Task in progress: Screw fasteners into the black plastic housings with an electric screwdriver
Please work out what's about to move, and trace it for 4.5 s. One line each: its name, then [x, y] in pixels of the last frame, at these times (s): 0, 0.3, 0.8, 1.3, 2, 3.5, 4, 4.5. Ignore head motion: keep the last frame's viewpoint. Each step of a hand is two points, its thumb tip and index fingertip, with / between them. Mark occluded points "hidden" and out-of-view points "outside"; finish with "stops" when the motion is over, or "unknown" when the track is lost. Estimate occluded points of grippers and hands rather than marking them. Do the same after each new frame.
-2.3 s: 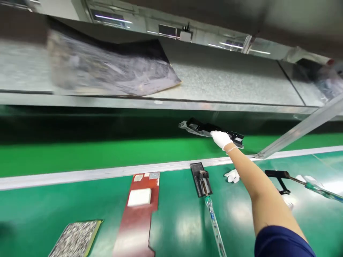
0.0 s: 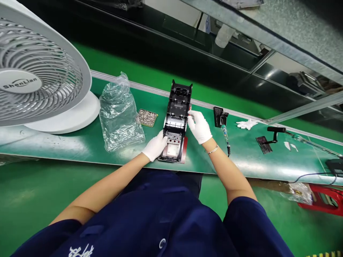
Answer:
soldering iron with clear green handle: [225, 133] [225, 133] [225, 133] [225, 133] [225, 133] [232, 145] [243, 122] [234, 119]
white work glove: hidden hidden hidden hidden [165, 155] [201, 137] stops
left hand: [167, 137]/[168, 133] [168, 137]/[167, 133] [168, 137]/[167, 131] [168, 137]/[167, 130] [183, 149]/[192, 143] unknown
right hand: [188, 117]/[186, 112] [184, 124]/[185, 120] [185, 125]/[185, 121] unknown

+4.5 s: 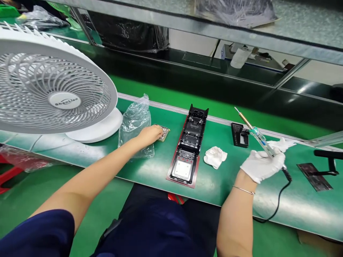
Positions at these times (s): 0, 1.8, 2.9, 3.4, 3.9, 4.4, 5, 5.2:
soldering iron with clear green handle: [258, 137] [265, 139] hidden hidden hidden [262, 139] stops
left hand: [160, 134]/[160, 138] [186, 159]/[185, 159] [188, 153]/[189, 155] [185, 156]/[190, 154] [156, 132]/[157, 134] [158, 131]/[158, 135] [176, 144]/[170, 143] [179, 148]/[177, 150]
right hand: [279, 154]/[271, 145] [290, 162]/[277, 152] unknown

